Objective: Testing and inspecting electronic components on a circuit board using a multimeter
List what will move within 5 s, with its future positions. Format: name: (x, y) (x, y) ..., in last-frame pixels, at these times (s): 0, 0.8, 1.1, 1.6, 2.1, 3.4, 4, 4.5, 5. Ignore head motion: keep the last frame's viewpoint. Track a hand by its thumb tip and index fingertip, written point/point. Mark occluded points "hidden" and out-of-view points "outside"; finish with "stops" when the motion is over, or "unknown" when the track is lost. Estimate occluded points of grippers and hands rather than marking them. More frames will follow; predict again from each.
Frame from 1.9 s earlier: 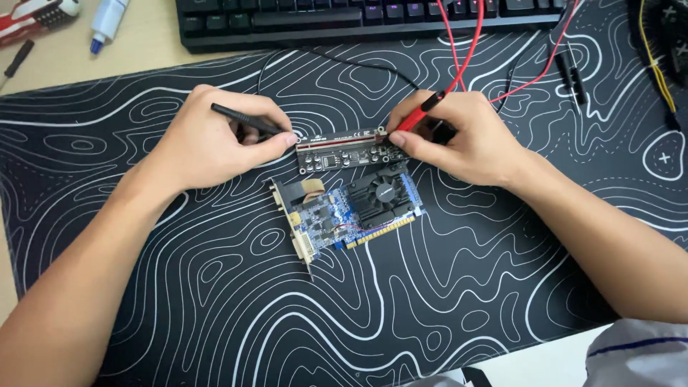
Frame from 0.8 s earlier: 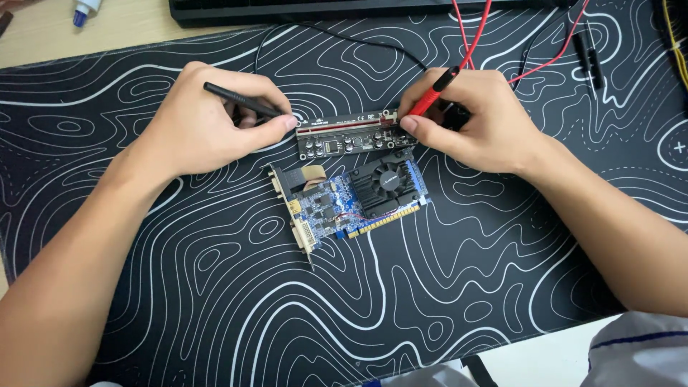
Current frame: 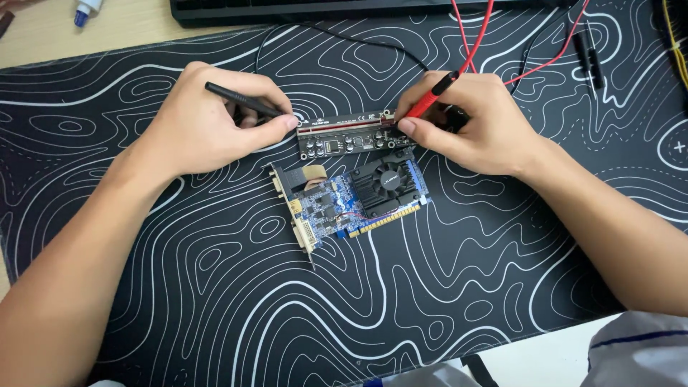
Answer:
red multimeter probe: (424, 103) (429, 99) (428, 100) (427, 101) (425, 103) (416, 113) (400, 133) stops
right hand: (402, 122)/(401, 117) (405, 116)/(404, 113) (406, 116)/(405, 115) (404, 117)/(405, 118) (402, 119)/(402, 116) (394, 127)/(393, 119) (382, 143)/(379, 135) (383, 140)/(382, 134) (383, 139)/(385, 133)

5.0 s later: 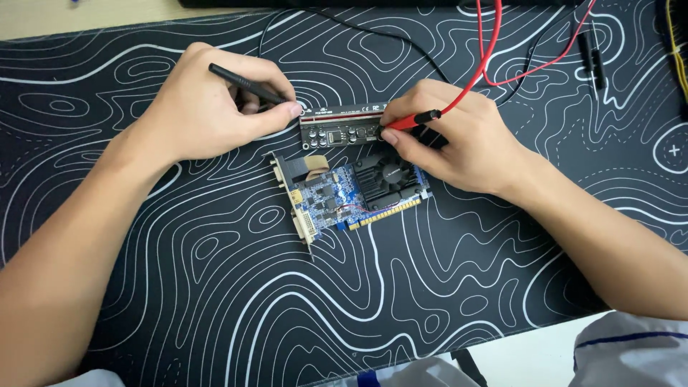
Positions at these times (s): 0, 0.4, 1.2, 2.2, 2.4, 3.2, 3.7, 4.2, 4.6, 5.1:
black multimeter probe: (253, 87) (253, 86) (252, 86) (252, 89) (252, 88) (251, 87) (252, 89) (254, 89) (255, 89) (242, 97)
red multimeter probe: (406, 123) (404, 118) (402, 123) (424, 99) (433, 89) (431, 101) (426, 103) (441, 101) (431, 105) (453, 77)
black PCIe riser board: (358, 126) (358, 126) (358, 126) (357, 127) (357, 126) (356, 127) (356, 127) (356, 127) (357, 127) (368, 104)
left hand: (300, 109)/(291, 113) (299, 109)/(292, 113) (298, 111)/(291, 113) (299, 111)/(292, 115) (299, 110)/(294, 115) (298, 110)/(293, 113) (298, 111)/(294, 114) (299, 112)/(295, 114) (301, 112)/(294, 114) (290, 71)/(298, 84)
right hand: (388, 131)/(390, 125) (386, 129)/(386, 119) (386, 129)/(387, 121) (401, 111)/(402, 102) (408, 102)/(408, 99) (410, 110)/(409, 107) (404, 113)/(403, 110) (413, 107)/(411, 92) (419, 150)/(403, 104) (426, 84)/(429, 75)

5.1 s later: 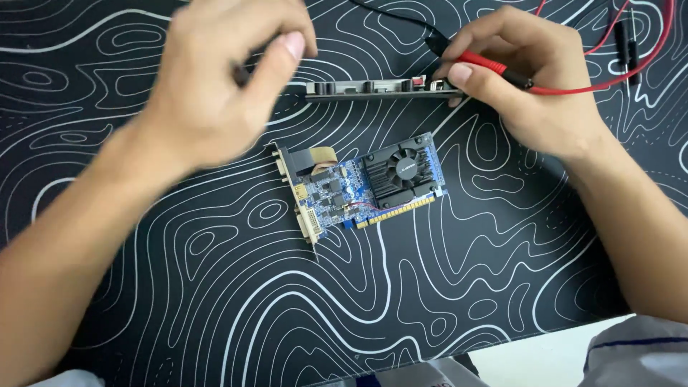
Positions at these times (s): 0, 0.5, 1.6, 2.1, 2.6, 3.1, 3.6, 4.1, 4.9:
black multimeter probe: (241, 75) hidden hidden hidden (293, 95) (284, 128) (322, 167) (323, 190) (310, 178)
red multimeter probe: (480, 62) (478, 68) (476, 68) (492, 49) (494, 58) (473, 82) (489, 74) (514, 69) (523, 59)
black PCIe riser board: (382, 89) (386, 93) (384, 91) (404, 70) (393, 75) (402, 74) (416, 32) (439, 28) (428, 28)
left hand: (298, 47)/(306, 62) (345, 110)/(402, 100) (347, 115)/(400, 98) (336, 92)/(373, 74) (330, 82)/(320, 25) (343, 66)/(334, 60) (362, 80)/(369, 46) (369, 97)/(383, 71) (369, 94)/(379, 50)
right hand: (449, 70)/(452, 59) (447, 70)/(450, 61) (449, 69)/(450, 61) (481, 37)/(473, 36) (454, 84)/(464, 54) (433, 96)/(451, 74) (439, 74)/(473, 57) (469, 49)/(501, 45) (463, 52)/(506, 36)

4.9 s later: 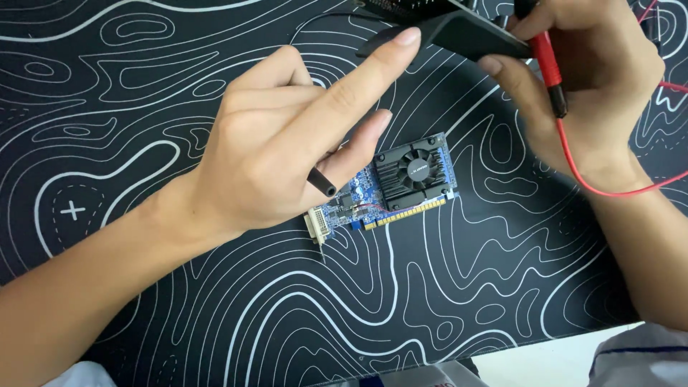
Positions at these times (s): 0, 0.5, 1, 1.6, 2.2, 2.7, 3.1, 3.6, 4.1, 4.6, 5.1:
black multimeter probe: (319, 181) (275, 132) (275, 155) (359, 282) (354, 292) hidden hidden hidden hidden hidden hidden
red multimeter probe: (545, 58) (523, 78) (517, 80) (534, 76) (531, 83) (478, 85) (468, 85) (472, 84) (458, 93) (459, 95) (453, 97)
black PCIe riser board: (446, 24) (426, 57) (422, 54) (467, 63) (465, 102) (387, 85) (384, 90) (389, 93) (380, 101) (380, 106) (391, 132)
blue graphics card with fan: (372, 189) (372, 189) (372, 189) (372, 189) (372, 189) (372, 189) (372, 189) (372, 189) (372, 189) (376, 183) (374, 225)
left hand: (383, 94)/(397, 48) (363, 67)/(348, 54) (360, 63)/(350, 42) (422, 184)/(457, 144) (448, 186)/(467, 150) (309, 53)/(347, 67) (286, 84)/(347, 59) (280, 87)/(348, 56) (274, 105)/(339, 67) (348, 235)/(329, 144) (383, 120)/(349, 127)
right hand: (481, 50)/(527, 34) (492, 46)/(505, 60) (464, 71)/(499, 65) (523, 73)/(528, 61) (505, 77)/(511, 74) (438, 113)/(450, 71) (437, 108)/(437, 77) (435, 109)/(438, 74) (432, 116)/(431, 78) (432, 125)/(432, 90) (451, 135)/(426, 91)

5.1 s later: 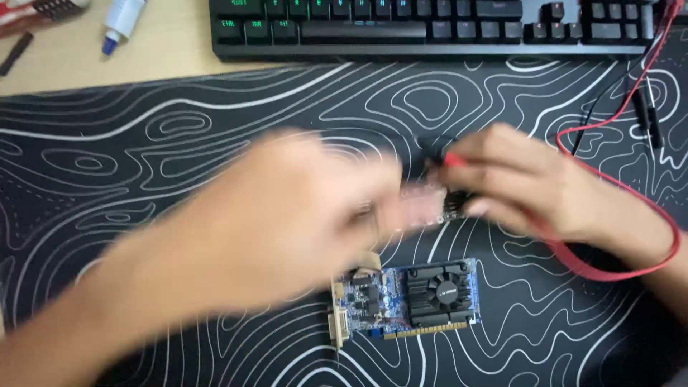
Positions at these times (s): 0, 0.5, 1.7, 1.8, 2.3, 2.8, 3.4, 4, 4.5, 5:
black multimeter probe: hidden (305, 117) (315, 162) (321, 165) (311, 136) (310, 139) (315, 138) (320, 150) (321, 144) (319, 144)
red multimeter probe: (473, 177) (477, 145) (437, 171) (440, 170) (482, 146) (465, 149) (431, 168) (455, 161) (500, 120) (490, 130)
black PCIe riser board: (414, 206) (395, 210) (391, 210) (393, 209) (414, 182) (403, 186) (389, 202) (420, 197) stops
left hand: (421, 225)/(383, 218) (358, 55)/(322, 129) (364, 183)/(331, 206) (361, 191)/(337, 208) (365, 152)/(367, 163) (361, 154)/(357, 163) (372, 165)/(351, 137) (322, 89)/(318, 141) (405, 202)/(397, 213) (371, 180)/(369, 218)
right hand: (474, 213)/(446, 170) (453, 166)/(437, 143) (429, 241)/(406, 175) (426, 233)/(406, 174) (443, 211)/(446, 143) (429, 215)/(434, 159) (419, 234)/(402, 183) (445, 222)/(422, 160) (489, 121)/(493, 107) (498, 125)/(476, 119)

